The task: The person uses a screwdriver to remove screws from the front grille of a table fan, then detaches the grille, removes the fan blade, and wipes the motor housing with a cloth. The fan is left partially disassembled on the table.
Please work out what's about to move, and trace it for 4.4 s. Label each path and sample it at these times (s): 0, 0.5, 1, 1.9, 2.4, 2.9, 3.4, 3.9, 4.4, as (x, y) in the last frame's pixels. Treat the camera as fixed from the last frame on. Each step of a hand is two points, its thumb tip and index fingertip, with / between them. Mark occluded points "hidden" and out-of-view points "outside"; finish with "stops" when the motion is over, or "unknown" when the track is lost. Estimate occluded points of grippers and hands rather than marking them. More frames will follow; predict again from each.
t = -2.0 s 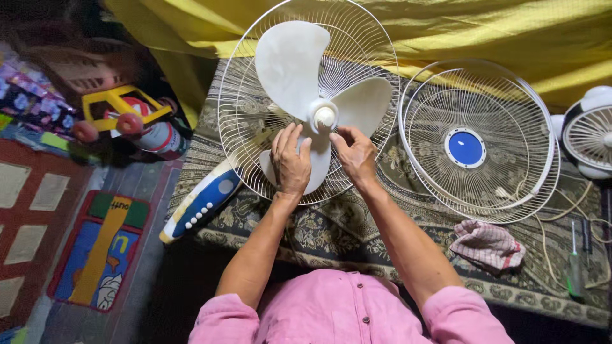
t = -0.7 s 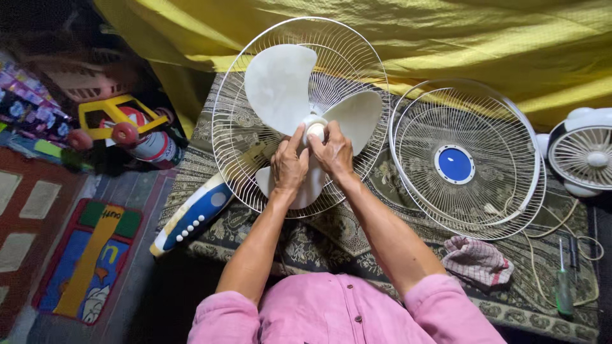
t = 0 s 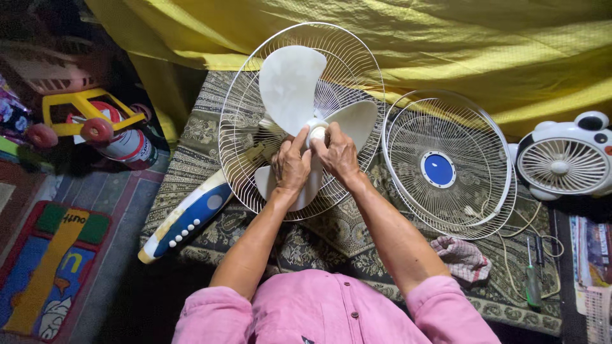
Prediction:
right hand: (317, 138)/(329, 136) (332, 128)/(323, 147) (330, 145)/(328, 137) (338, 149)/(329, 141) (333, 151)/(330, 133) (334, 151)/(327, 135) (337, 151)/(331, 143) (319, 146)/(328, 140) (321, 151)/(331, 138)

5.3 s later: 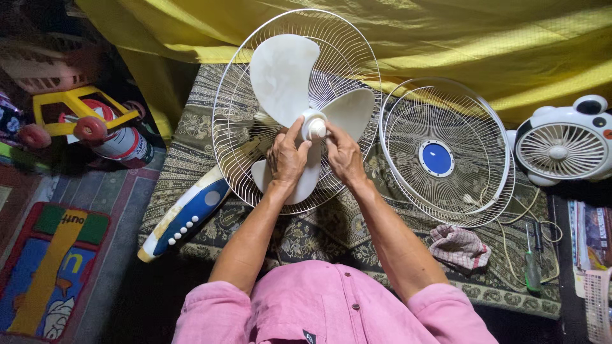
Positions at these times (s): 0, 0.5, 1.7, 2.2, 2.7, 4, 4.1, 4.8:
white blade cap nut: (317, 128) (316, 130) (316, 122) (318, 120) (317, 123) (438, 170) (435, 167) (435, 174)
white three-blade fan propeller: (312, 117) (311, 119) (311, 111) (311, 110) (311, 115) (330, 111) stops
left hand: (310, 144)/(301, 118) (311, 146)/(300, 118) (310, 145)/(307, 119) (309, 145)/(307, 119) (307, 147)/(307, 121) (407, 191)/(410, 180) (407, 186)/(407, 172) (301, 140)/(284, 131)
right hand: (333, 138)/(325, 132) (314, 140)/(322, 122) (317, 136)/(324, 117) (318, 132)/(326, 120) (318, 132)/(324, 119) (427, 176)/(433, 168) (428, 172)/(435, 164) (344, 142)/(343, 141)

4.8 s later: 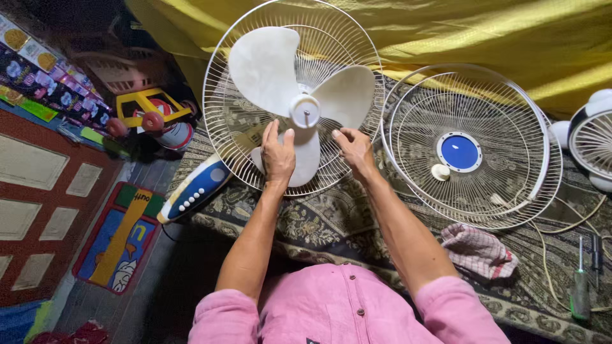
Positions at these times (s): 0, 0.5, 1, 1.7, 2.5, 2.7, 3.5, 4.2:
white three-blade fan propeller: (305, 111) (302, 108) (302, 111) (304, 112) (320, 115) (343, 120) (457, 137) (447, 142)
left hand: (290, 131)/(275, 121) (296, 122)/(292, 124) (298, 121)/(295, 127) (302, 122)/(300, 128) (312, 126)/(309, 129) (328, 131)/(327, 131) (379, 153)/(380, 146) (367, 162)/(368, 159)
right hand: (334, 133)/(337, 132) (317, 115)/(319, 122) (317, 115)/(317, 122) (317, 118)/(318, 122) (333, 135)/(335, 124) (350, 144)/(353, 130) (454, 163)/(463, 151) (445, 165)/(450, 156)

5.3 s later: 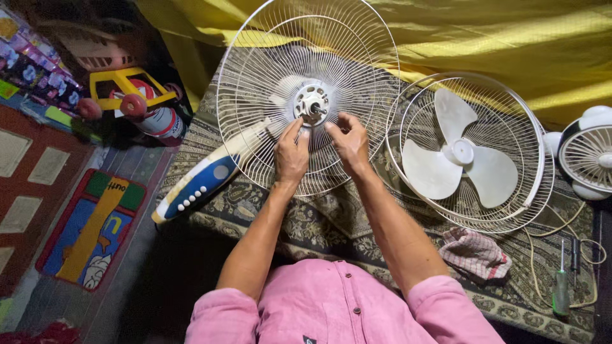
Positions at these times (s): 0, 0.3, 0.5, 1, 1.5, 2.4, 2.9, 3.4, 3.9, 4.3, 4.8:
left hand: (304, 133)/(299, 120) (298, 135)/(295, 115) (291, 139)/(299, 116) (282, 139)/(299, 114) (277, 139)/(299, 112) (238, 101)/(241, 69) (251, 103)/(246, 85) (252, 99)/(245, 76) (252, 104)/(245, 82) stops
right hand: (327, 125)/(339, 115) (312, 122)/(334, 111) (307, 116)/(334, 106) (305, 113)/(326, 106) (304, 112)/(324, 103) (308, 112)/(322, 101) (311, 113)/(323, 103) (312, 109)/(315, 95) (308, 116)/(310, 102) (311, 116)/(326, 107) (306, 118)/(315, 102)

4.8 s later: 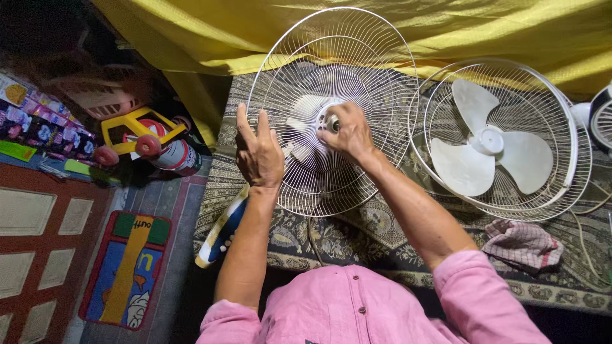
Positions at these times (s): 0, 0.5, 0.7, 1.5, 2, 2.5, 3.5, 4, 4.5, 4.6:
left hand: (272, 128)/(261, 110) (275, 127)/(262, 108) (273, 128)/(261, 109) (273, 128)/(261, 109) (275, 126)/(262, 107) (274, 126)/(264, 107) (266, 131)/(266, 103) (331, 149)/(321, 112) (327, 143)/(317, 109) (326, 143)/(317, 110)
right hand: (323, 130)/(330, 113) (330, 127)/(328, 123) (325, 125)/(335, 114) stops

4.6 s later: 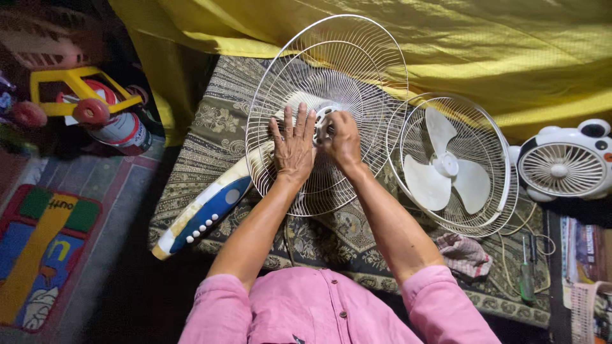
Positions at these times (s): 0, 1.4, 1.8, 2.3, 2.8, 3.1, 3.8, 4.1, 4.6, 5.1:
right hand: (321, 129)/(328, 117) (323, 132)/(327, 120) (324, 131)/(338, 125) (324, 129)/(343, 123) (323, 137)/(332, 121) (326, 127)/(340, 127) (325, 126)/(340, 123) (326, 135)/(335, 119) (326, 128)/(338, 127) (328, 129)/(342, 127)

